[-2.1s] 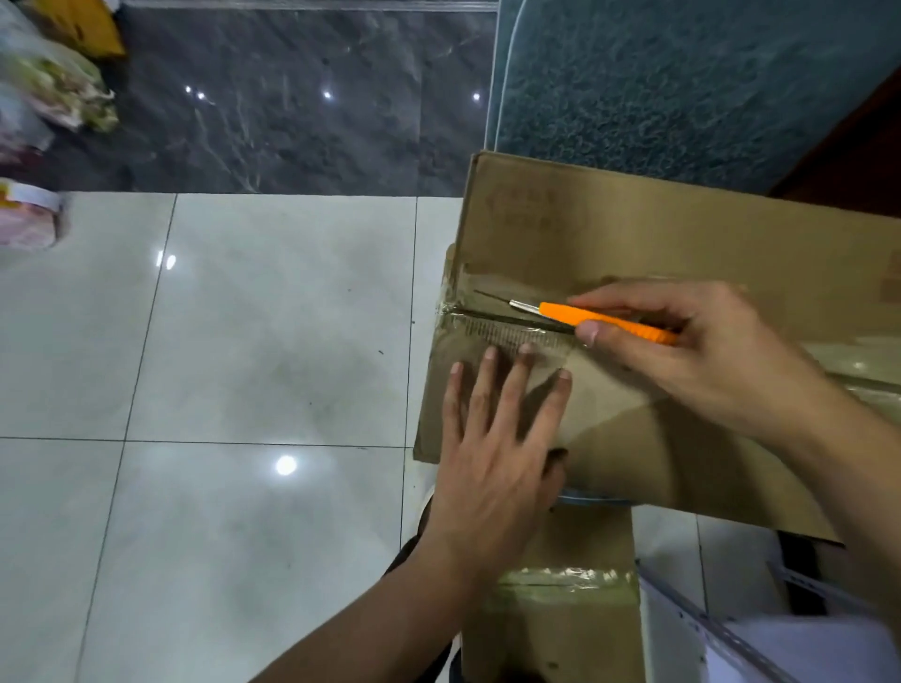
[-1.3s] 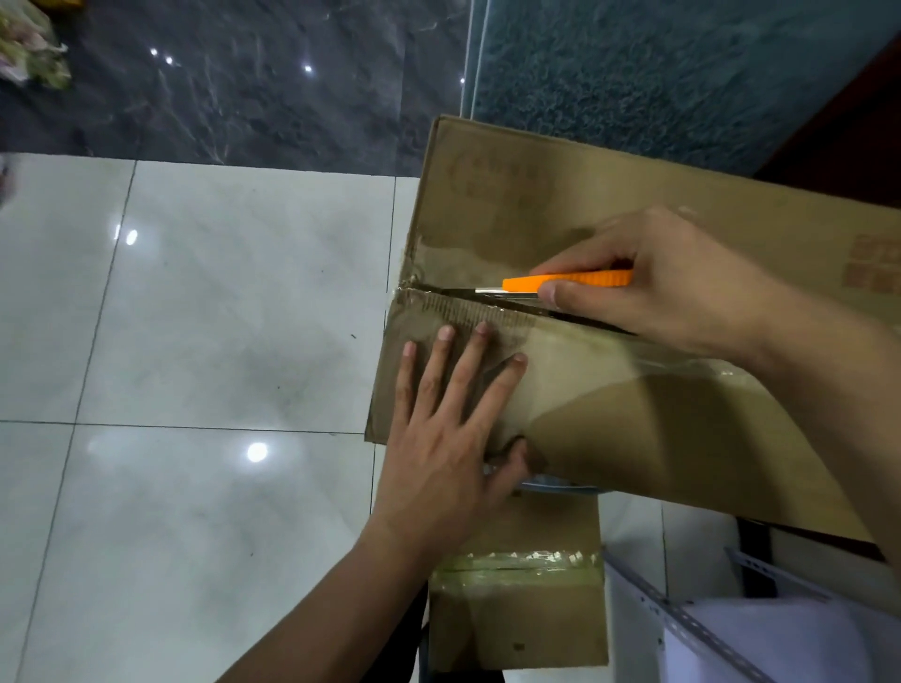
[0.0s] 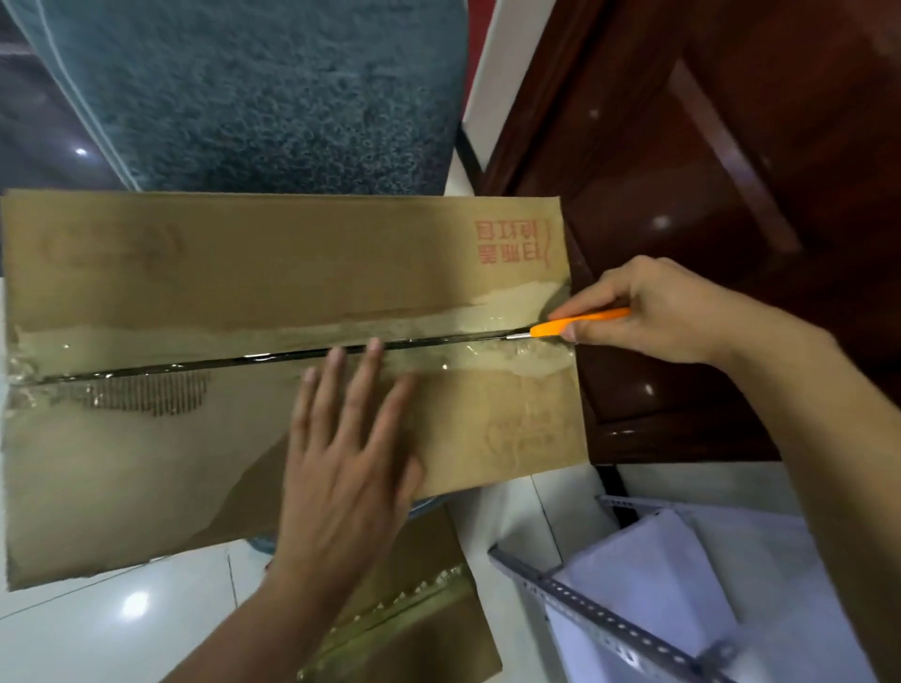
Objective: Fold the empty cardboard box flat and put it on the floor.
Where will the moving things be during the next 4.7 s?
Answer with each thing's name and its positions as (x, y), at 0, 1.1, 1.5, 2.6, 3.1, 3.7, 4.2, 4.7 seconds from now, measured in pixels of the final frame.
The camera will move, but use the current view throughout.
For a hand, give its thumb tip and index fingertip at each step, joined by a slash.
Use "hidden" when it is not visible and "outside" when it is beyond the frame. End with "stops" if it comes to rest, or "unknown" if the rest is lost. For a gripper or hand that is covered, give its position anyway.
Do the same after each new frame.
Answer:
orange utility knife: (566, 325) (666, 369) (649, 387) (646, 389) (646, 392) (641, 392) (641, 418) (647, 454)
left hand: (413, 440)/(400, 369) (451, 444)/(443, 369) (452, 443)/(442, 368) (451, 443)/(438, 370) (451, 441)/(441, 369) (450, 441)/(441, 370) (450, 443)/(441, 370) (458, 441)/(444, 369)
right hand: (569, 335)/(552, 321) (688, 378)/(672, 377) (662, 391)/(642, 397) (657, 395)/(638, 387) (656, 400)/(637, 394) (649, 403)/(632, 402) (651, 436)/(635, 422) (664, 471)/(647, 445)

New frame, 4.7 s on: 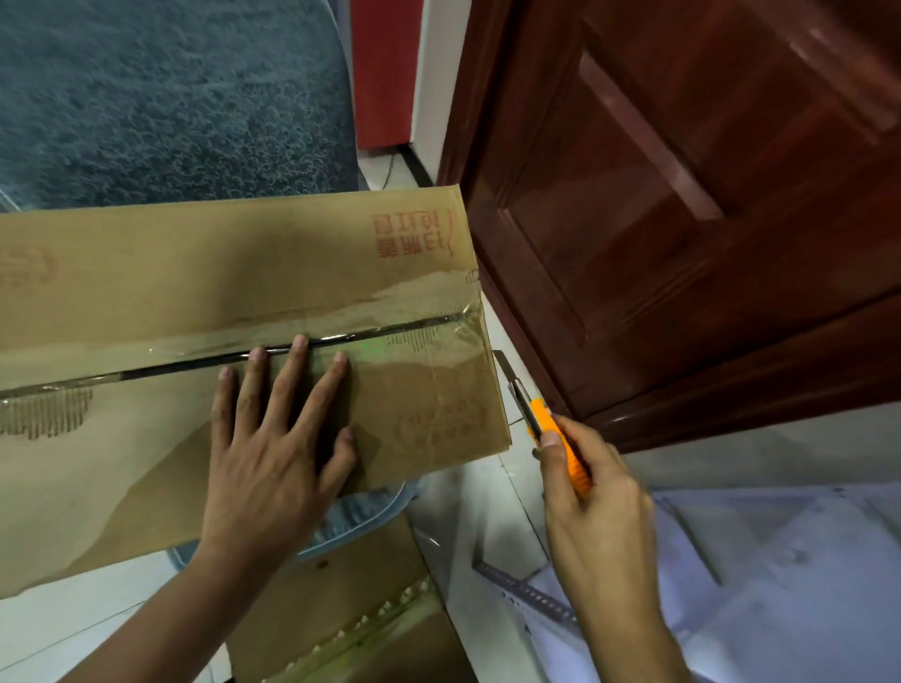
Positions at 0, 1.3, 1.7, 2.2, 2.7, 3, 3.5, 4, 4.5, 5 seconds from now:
large brown cardboard box with red print: (237, 366) (237, 366) (237, 366) (237, 366) (237, 366) (237, 366) (237, 366) (237, 366) (237, 366) (222, 348)
orange utility knife: (546, 425) outside outside outside outside outside outside hidden hidden hidden
left hand: (347, 433)/(330, 361) outside outside outside outside outside/(473, 665) (299, 642)/(312, 580) outside (45, 398)/(11, 309) (36, 303)/(41, 198)
right hand: (553, 439)/(546, 416) outside outside outside outside (537, 675)/(551, 624) (340, 550)/(352, 497) (128, 479)/(135, 424) (67, 482)/(107, 405) (64, 474)/(108, 402)

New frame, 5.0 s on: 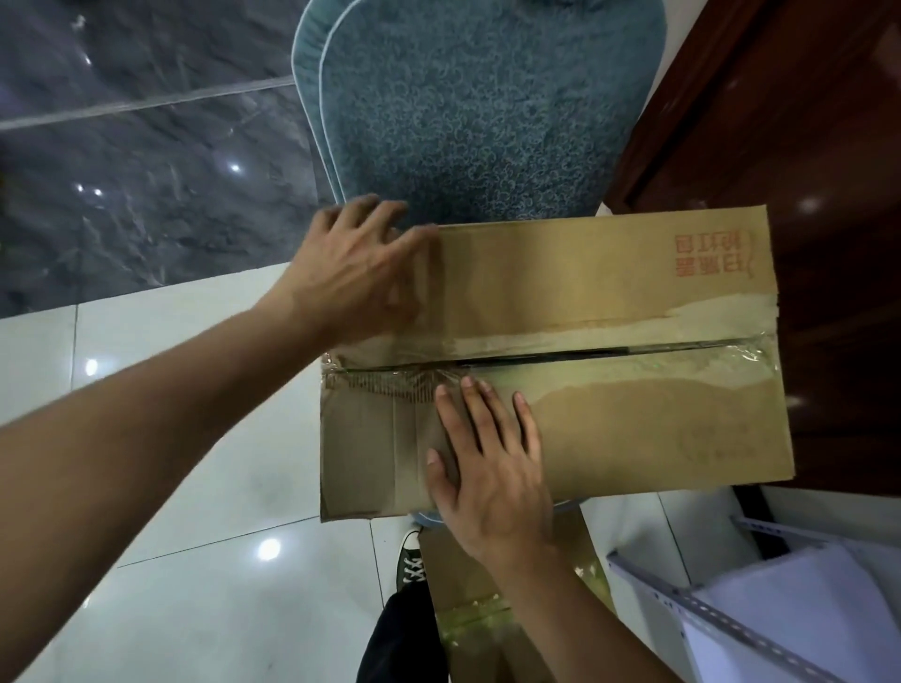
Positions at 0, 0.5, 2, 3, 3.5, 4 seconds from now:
large brown cardboard box with red print: (556, 359) (554, 357) (554, 301) (545, 303) (538, 297) (538, 305)
left hand: (425, 305)/(433, 217) (455, 372)/(458, 245) (386, 288)/(404, 211) (384, 263)/(401, 207) (403, 279)/(410, 208) (501, 358)/(496, 313)
right hand: (438, 442)/(451, 386) (439, 441)/(457, 396) (441, 442)/(457, 384) (329, 447)/(376, 477) (494, 435)/(501, 463) (623, 356)/(635, 390)

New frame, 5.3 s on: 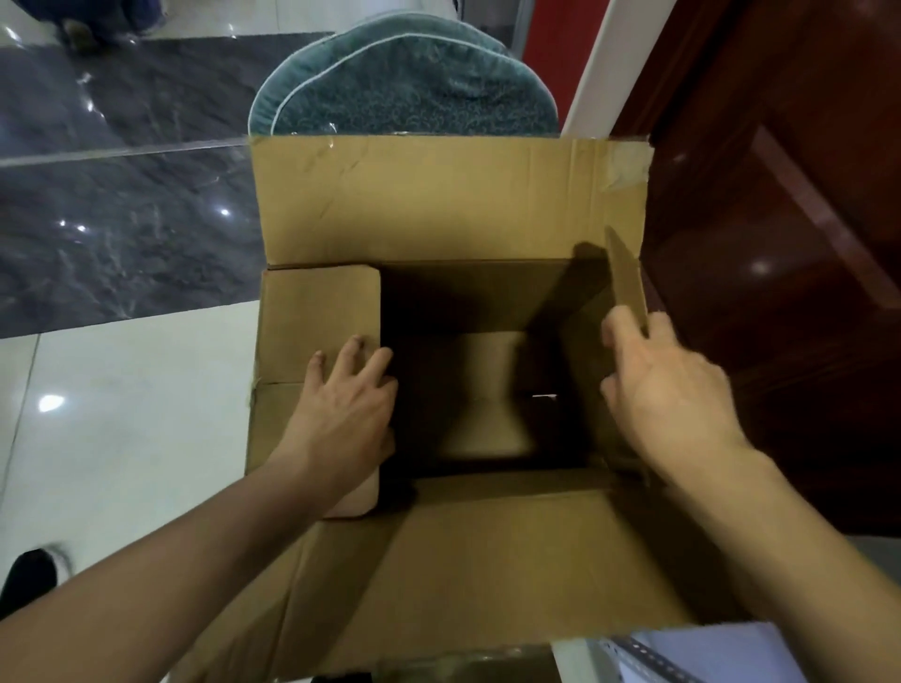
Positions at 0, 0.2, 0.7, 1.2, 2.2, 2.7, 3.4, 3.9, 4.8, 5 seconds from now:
large brown cardboard box with red print: (458, 394) (462, 392) (475, 394) (479, 402) (535, 451) (425, 411) (503, 478) (469, 452) (448, 439) (447, 439)
left hand: (400, 430)/(397, 390) (370, 432)/(373, 394) (248, 452)/(257, 359) (157, 471)/(232, 378) (138, 323)/(262, 338) (266, 247)/(297, 249) (379, 543)/(380, 510) (372, 485)/(356, 446) (382, 474)/(361, 432) (388, 488)/(366, 443)
right hand: (613, 377)/(612, 319) (649, 403)/(649, 311) (708, 417)/(718, 439) (782, 389)/(758, 425) outside (653, 258)/(691, 268) (427, 480)/(456, 428) (404, 447)/(440, 407) (476, 468)/(507, 437) (491, 468)/(524, 437)

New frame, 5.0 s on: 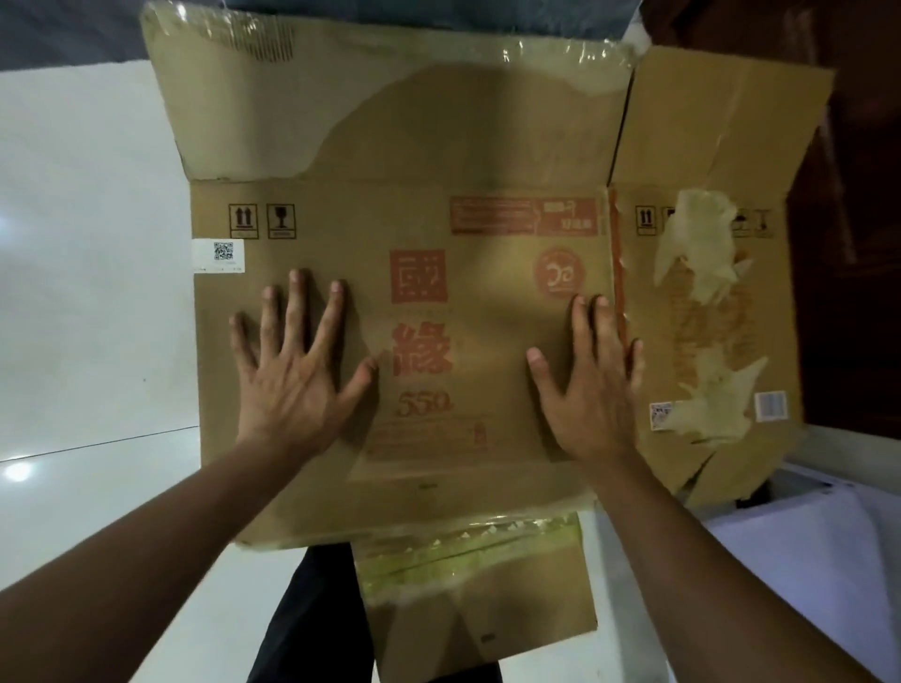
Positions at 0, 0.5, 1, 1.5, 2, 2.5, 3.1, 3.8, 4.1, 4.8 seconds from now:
large brown cardboard box with red print: (481, 296) (473, 302) (440, 304) (409, 310) (397, 262) (656, 514) hidden hidden hidden hidden
left hand: (378, 371)/(337, 294) (364, 420)/(322, 344) (309, 451)/(210, 393) (303, 453)/(168, 395) (297, 483)/(120, 399) unknown
right hand: (548, 346)/(609, 298) (532, 332)/(582, 284) (287, 341)/(231, 266) (279, 317)/(187, 292) (262, 288)/(169, 239) (753, 159)/(661, 109) unknown

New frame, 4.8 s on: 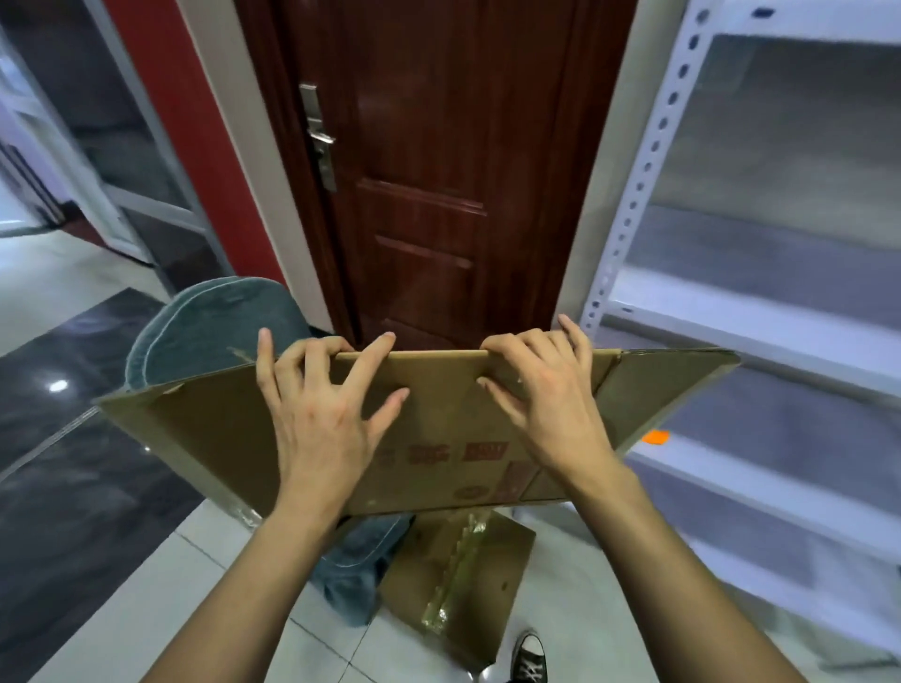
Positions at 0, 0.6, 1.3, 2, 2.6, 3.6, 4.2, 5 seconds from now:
large brown cardboard box with red print: (429, 427) (691, 544) outside outside outside outside outside outside
left hand: (401, 384)/(379, 336) (652, 479)/(655, 423) outside outside outside outside outside outside
right hand: (495, 381)/(496, 355) (781, 523)/(799, 496) outside outside outside outside outside outside

